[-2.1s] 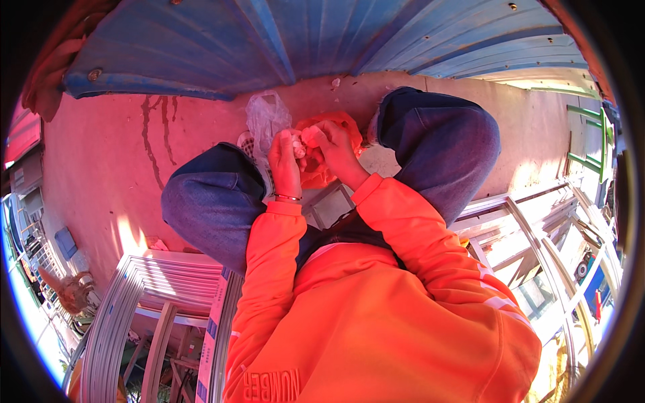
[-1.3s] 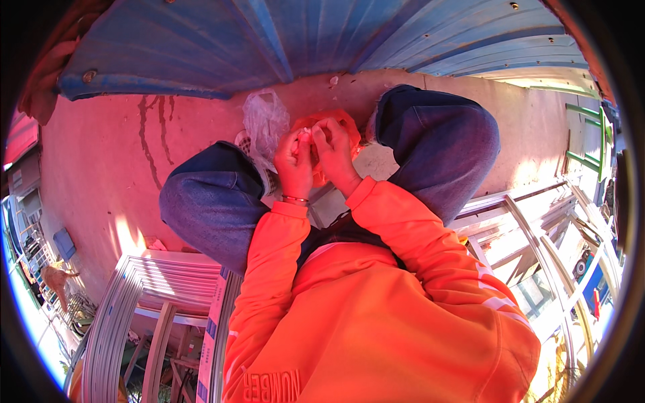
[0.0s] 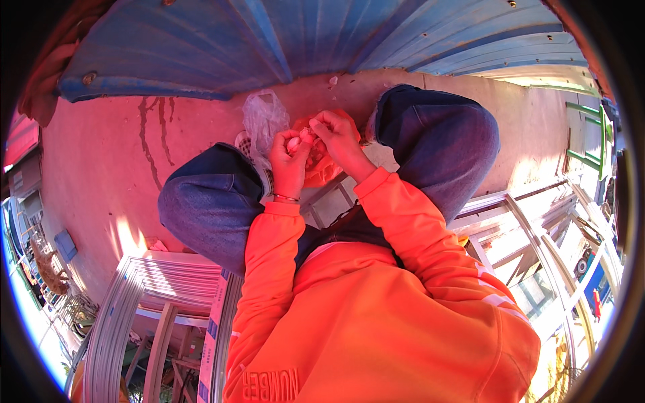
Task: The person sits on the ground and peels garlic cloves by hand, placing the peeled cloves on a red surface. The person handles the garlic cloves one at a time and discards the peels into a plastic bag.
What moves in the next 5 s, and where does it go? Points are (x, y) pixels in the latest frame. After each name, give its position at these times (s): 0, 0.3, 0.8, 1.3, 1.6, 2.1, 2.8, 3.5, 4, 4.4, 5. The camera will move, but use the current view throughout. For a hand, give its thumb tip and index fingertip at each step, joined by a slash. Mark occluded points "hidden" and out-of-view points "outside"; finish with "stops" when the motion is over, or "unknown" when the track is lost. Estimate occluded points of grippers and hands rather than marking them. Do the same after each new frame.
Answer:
partial garlic bulb: (297, 142) (299, 147) (303, 149) (302, 147) (292, 146) (299, 147) (313, 141) (310, 142) (311, 133) (310, 132) (307, 138)
garlic clove: hidden hidden hidden hidden (315, 124) (330, 52) hidden hidden hidden hidden hidden
left hand: (306, 137)/(300, 136) (313, 144)/(305, 139) (315, 147)/(310, 144) (312, 145)/(309, 143) (303, 142)/(301, 140) (312, 147)/(302, 146) (318, 144)/(308, 142) (317, 145)/(307, 132) (314, 141)/(307, 120) (314, 141)/(311, 128) (311, 143)/(311, 127)
right hand: (311, 123)/(312, 131) (306, 134)/(309, 137) (310, 132)/(314, 140) (313, 127)/(315, 138) (315, 120)/(311, 137) (327, 49)/(327, 77) unknown

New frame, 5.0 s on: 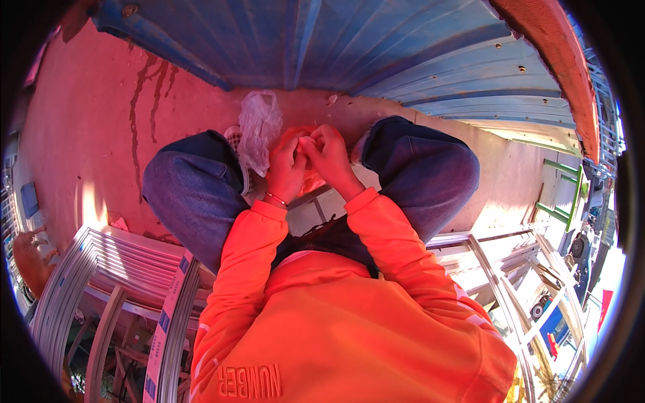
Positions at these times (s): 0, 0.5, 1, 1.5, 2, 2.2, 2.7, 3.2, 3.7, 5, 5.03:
partial garlic bulb: (301, 145) (303, 149) (303, 145) (300, 147) (299, 142) (299, 142) (280, 136) (280, 136) (280, 137) (295, 140) (294, 142)
garlic clove: hidden hidden hidden hidden hidden hidden hidden (310, 147) (323, 121) hidden hidden
left hand: (304, 151)/(307, 136) (301, 152)/(303, 135) (300, 149)/(303, 137) (300, 149)/(300, 138) (302, 142)/(303, 134) (300, 143)/(302, 132) (283, 137)/(283, 128) (283, 133)/(284, 126) (283, 133)/(283, 126) (300, 141)/(295, 132) (300, 141)/(295, 132)
right hand: (305, 139)/(312, 141) (305, 148)/(310, 144) (312, 138)/(312, 137) (302, 142)/(310, 143) (317, 132)/(310, 139) (318, 132)/(311, 137) (310, 145)/(304, 145) (308, 145)/(304, 140) (332, 120)/(323, 109) (308, 130)/(316, 130) (305, 134)/(313, 134)

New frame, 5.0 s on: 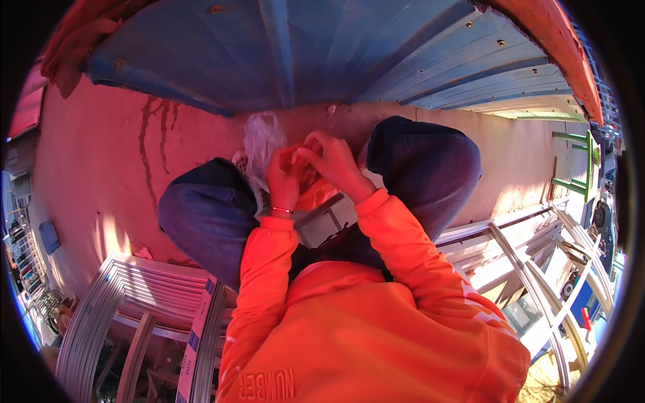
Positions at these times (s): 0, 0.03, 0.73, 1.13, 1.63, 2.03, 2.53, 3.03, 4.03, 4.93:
left hand: (303, 157)/(297, 149) (303, 157)/(298, 149) (301, 161)/(300, 153) (297, 156)/(298, 156) (300, 160)/(296, 164) (283, 161)/(289, 164) (289, 165)/(289, 160) (302, 162)/(300, 152) (299, 162)/(298, 152) (290, 156)/(291, 158)
right hand: (308, 146)/(315, 145) (306, 150)/(314, 149) (306, 157)/(309, 157) (319, 144)/(313, 146) (300, 154)/(300, 156) (296, 169)/(299, 160) (300, 161)/(304, 153) (303, 160)/(303, 156) (308, 146)/(306, 152) (300, 163)/(309, 168)

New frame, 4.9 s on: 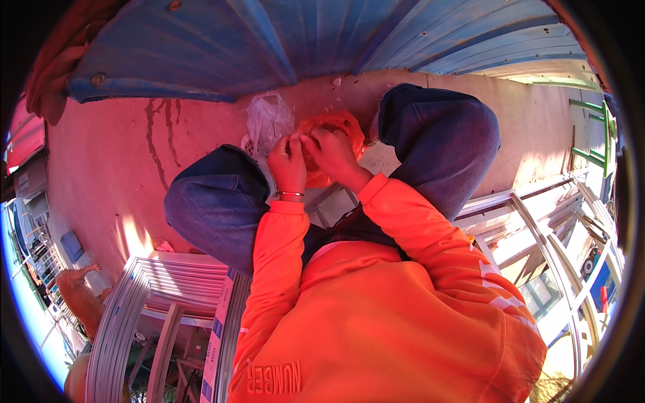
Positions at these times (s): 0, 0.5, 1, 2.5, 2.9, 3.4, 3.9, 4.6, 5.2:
partial garlic bulb: (297, 138) (296, 141) (297, 139) (307, 139) (322, 137) hidden hidden hidden hidden
left hand: (295, 135)/(296, 137) (287, 136)/(297, 144) (289, 134)/(301, 141) (299, 131)/(309, 138) (312, 137)/(316, 132) (300, 135)/(298, 124) (310, 140)/(305, 128) (301, 131)/(300, 130) (290, 130)/(300, 115)
right hand: (306, 140)/(316, 144) (305, 142)/(314, 147) (312, 134)/(315, 137) (318, 127)/(314, 134) (319, 124)/(312, 127) (362, 54)/(357, 88) unknown

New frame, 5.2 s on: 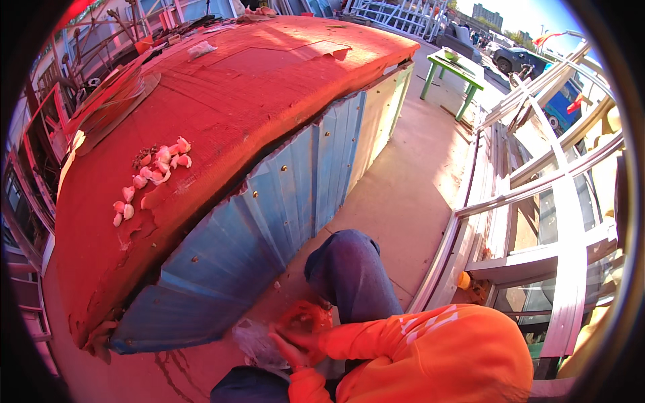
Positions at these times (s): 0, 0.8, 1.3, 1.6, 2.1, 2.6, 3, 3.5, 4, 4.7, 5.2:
left hand: (267, 334)/(268, 321) (262, 329)/(249, 319) (263, 325)/(251, 314) (244, 334)/(233, 327) (248, 329)/(236, 324) (266, 319)/(255, 316) (269, 316)/(258, 314) (274, 316)/(264, 314) (283, 313)/(280, 313) (297, 298)/(293, 300) (300, 308)/(300, 310)
right hand: (284, 333)/(280, 329) (284, 328)/(281, 325) (288, 322)/(285, 320) (304, 304)/(302, 302) (299, 319)/(302, 319) (295, 319)/(298, 317) (294, 318)/(297, 314) (297, 316)/(298, 312) (293, 306)/(294, 301) (289, 300)/(289, 299) (297, 306)/(300, 302)

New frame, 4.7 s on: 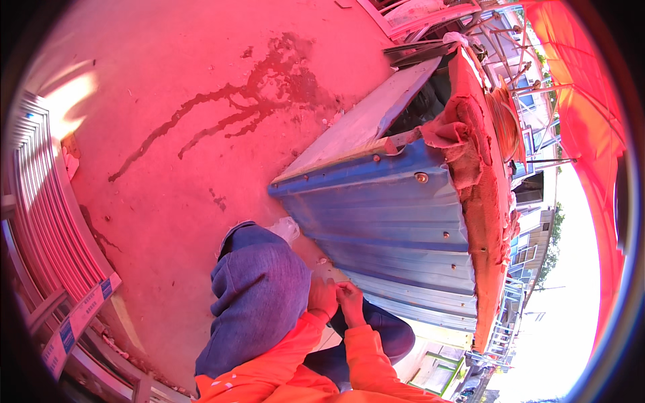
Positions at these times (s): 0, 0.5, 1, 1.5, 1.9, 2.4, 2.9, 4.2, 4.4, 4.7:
left hand: (336, 292)/(330, 287) (325, 296)/(322, 295) (304, 290)/(305, 277) (315, 287)/(311, 279) (315, 288)/(311, 280) (312, 286)/(309, 277) (301, 285)/(299, 277) (310, 298)/(310, 283) (311, 300)/(311, 283) (306, 299)/(312, 283)
right hand: (336, 287)/(335, 286) (328, 293)/(330, 295) (313, 281)/(313, 282) (319, 282)/(317, 284) (304, 276)/(304, 276) (314, 282)/(311, 283) (306, 291)/(308, 287) (315, 286)/(313, 287) stops

